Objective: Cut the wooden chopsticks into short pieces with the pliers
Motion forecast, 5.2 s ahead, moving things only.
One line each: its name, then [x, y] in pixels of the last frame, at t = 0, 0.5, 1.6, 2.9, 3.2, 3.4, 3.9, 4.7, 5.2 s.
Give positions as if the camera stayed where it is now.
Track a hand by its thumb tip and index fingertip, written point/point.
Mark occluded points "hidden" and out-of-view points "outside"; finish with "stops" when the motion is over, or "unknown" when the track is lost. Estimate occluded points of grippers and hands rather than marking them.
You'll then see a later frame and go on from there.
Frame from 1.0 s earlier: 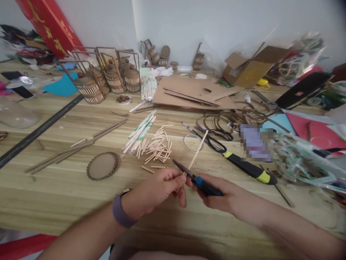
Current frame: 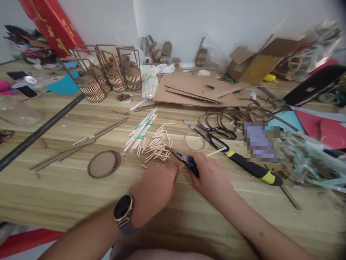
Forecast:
blue and black long-nose pliers: [190, 162] [205, 162] [194, 161] [204, 179] [202, 179] [200, 180] [200, 180] [199, 178] [213, 156]
wooden chopstick: [204, 157] [202, 158] [180, 148] [192, 156] [194, 158] [194, 159] [195, 160] [193, 157] [180, 138]
small bunch of short wooden pieces: [183, 173] [183, 171] [175, 161] [182, 171] [183, 173] [183, 173] [183, 173] [182, 171] [172, 155]
left hand: [176, 169]/[175, 177] [184, 171]/[181, 183] [184, 158]/[182, 169] [189, 169]/[191, 179] [191, 172]/[191, 185] [191, 173]/[192, 185] [192, 173]/[194, 186] [192, 169]/[190, 185] [175, 156]/[176, 167]
right hand: [190, 167]/[190, 165] [193, 168]/[197, 170] [184, 168]/[183, 149] [206, 196]/[198, 189] unknown

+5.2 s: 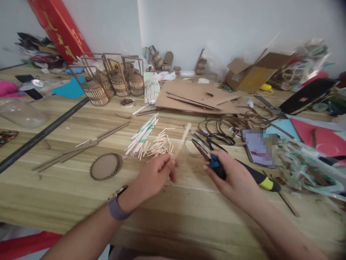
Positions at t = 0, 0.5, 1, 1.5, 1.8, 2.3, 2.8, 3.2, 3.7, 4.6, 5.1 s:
blue and black long-nose pliers: [212, 161] [194, 165] [210, 164] [195, 175] [194, 175] [245, 140] [266, 139] [189, 170] [186, 171] [206, 189] [204, 188]
wooden chopstick: [181, 142] [192, 167] [202, 166] [189, 176] [187, 177] [183, 163] [185, 163] [182, 158] [182, 161] [195, 175] [194, 175]
small bunch of short wooden pieces: [173, 159] [177, 165] [181, 171] [182, 175] [182, 175] [178, 170] [179, 170] [177, 168] [180, 173] [187, 181] [186, 181]
left hand: [176, 160]/[177, 171] [178, 173]/[175, 181] [184, 172]/[179, 184] [191, 174]/[189, 187] [192, 176]/[189, 187] [185, 168]/[182, 178] [188, 169]/[184, 179] [187, 167]/[187, 173] [191, 169]/[191, 176] [197, 181]/[198, 194] [197, 180]/[198, 194]
right hand: [202, 167]/[201, 164] [192, 168]/[194, 168] [197, 168]/[200, 171] [192, 179]/[183, 165] [191, 180]/[180, 163] [239, 146]/[240, 132] [255, 141]/[251, 135] [180, 182]/[182, 156] [180, 180]/[181, 156] [205, 203]/[203, 201] [204, 204]/[201, 200]

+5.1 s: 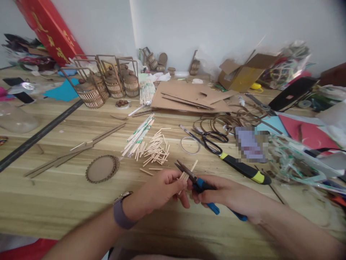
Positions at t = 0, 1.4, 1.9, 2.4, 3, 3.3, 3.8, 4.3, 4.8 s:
blue and black long-nose pliers: [200, 185] [204, 171] [192, 166] [184, 167] [193, 174] [191, 170] [192, 165] [178, 199] [179, 188]
wooden chopstick: [190, 173] [161, 139] [182, 169] [179, 171] [181, 181] [179, 174] hidden hidden hidden
small bunch of short wooden pieces: [183, 179] [159, 148] hidden hidden [175, 171] [177, 172] hidden hidden hidden
left hand: [192, 178]/[194, 191] [163, 150]/[167, 157] [180, 172]/[181, 178] unknown
right hand: [200, 200]/[197, 196] [197, 180]/[194, 178] [189, 168]/[185, 164] [188, 170]/[184, 168] [187, 179]/[184, 179] [184, 173]/[184, 173] [186, 168]/[186, 169] [187, 194]/[178, 192] [188, 190]/[179, 186]

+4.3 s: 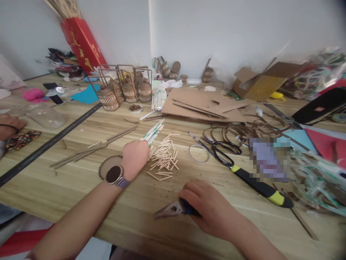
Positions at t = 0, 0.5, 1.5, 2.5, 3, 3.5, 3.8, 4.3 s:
blue and black long-nose pliers: [183, 208] [184, 197] [216, 174] [213, 197] [281, 188] [228, 191] [198, 192] [209, 176]
green and white chopstick wrapper: hidden hidden [201, 178] [197, 188] hidden hidden hidden hidden
wooden chopstick: hidden hidden [198, 179] [186, 177] [178, 173] [192, 199] [190, 191] [201, 168]
wooden chopstick: hidden hidden [200, 181] [188, 175] [179, 168] [193, 193] [191, 189] [198, 167]
left hand: [145, 147]/[143, 152] [142, 143]/[142, 147] [193, 186]/[188, 198] [175, 154]/[176, 163] [157, 144]/[159, 149] [175, 159]/[177, 167] [177, 161]/[179, 170] [178, 164]/[181, 172]
right hand: [192, 204]/[183, 201] [194, 201]/[184, 195] [207, 164]/[207, 176] [202, 197]/[211, 208] [270, 188]/[278, 197] unknown

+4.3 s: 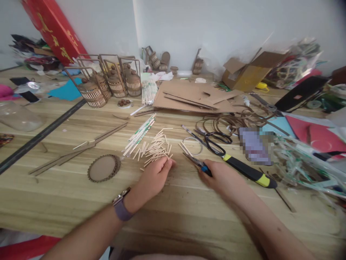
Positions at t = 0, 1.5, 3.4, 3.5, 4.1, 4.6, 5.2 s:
blue and black long-nose pliers: [203, 167] [188, 176] [202, 191] [202, 192] [201, 191] stops
wooden chopstick: [195, 160] [175, 150] [197, 169] [197, 169] [198, 167] [199, 167] [200, 164]
short wooden measuring piece: hidden hidden [185, 191] [185, 191] [185, 187] stops
left hand: [173, 158]/[176, 165] [186, 169]/[185, 178] [197, 187]/[196, 203] [198, 189]/[197, 203] [198, 185]/[192, 196] [197, 183]/[196, 196] [195, 182]/[193, 195]
right hand: [202, 170]/[203, 175] [180, 184]/[179, 171] [196, 207]/[195, 209] [198, 210]/[198, 211] [198, 207]/[196, 210] [200, 207]/[196, 206] [193, 198]/[195, 205]

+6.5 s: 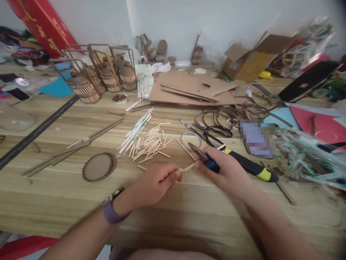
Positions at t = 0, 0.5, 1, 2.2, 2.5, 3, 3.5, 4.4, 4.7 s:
blue and black long-nose pliers: [208, 161] [197, 171] [195, 166] [187, 168] [188, 178] [183, 172] [183, 164] [209, 184] [199, 183]
wooden chopstick: [201, 160] [194, 168] [180, 155] [164, 141] [175, 144] [168, 140] [168, 148] [183, 159] [188, 164]
short wooden measuring piece: [179, 171] [179, 171] [174, 167] [173, 165] [173, 164] [167, 157] [170, 163] [176, 174] [179, 180]
left hand: [182, 172]/[178, 185] [189, 171]/[188, 184] [184, 164]/[184, 177] [173, 156]/[176, 163] [180, 161]/[180, 175] [174, 155]/[174, 165] [180, 159]/[179, 166] [184, 170]/[187, 179] [190, 177]/[193, 187]
right hand: [196, 161]/[200, 165] [192, 176]/[184, 166] [185, 171]/[183, 156] [176, 174]/[181, 157] [182, 175]/[180, 178] [184, 188]/[179, 181] [175, 174]/[181, 159] [208, 195]/[205, 197] [198, 195]/[194, 194]

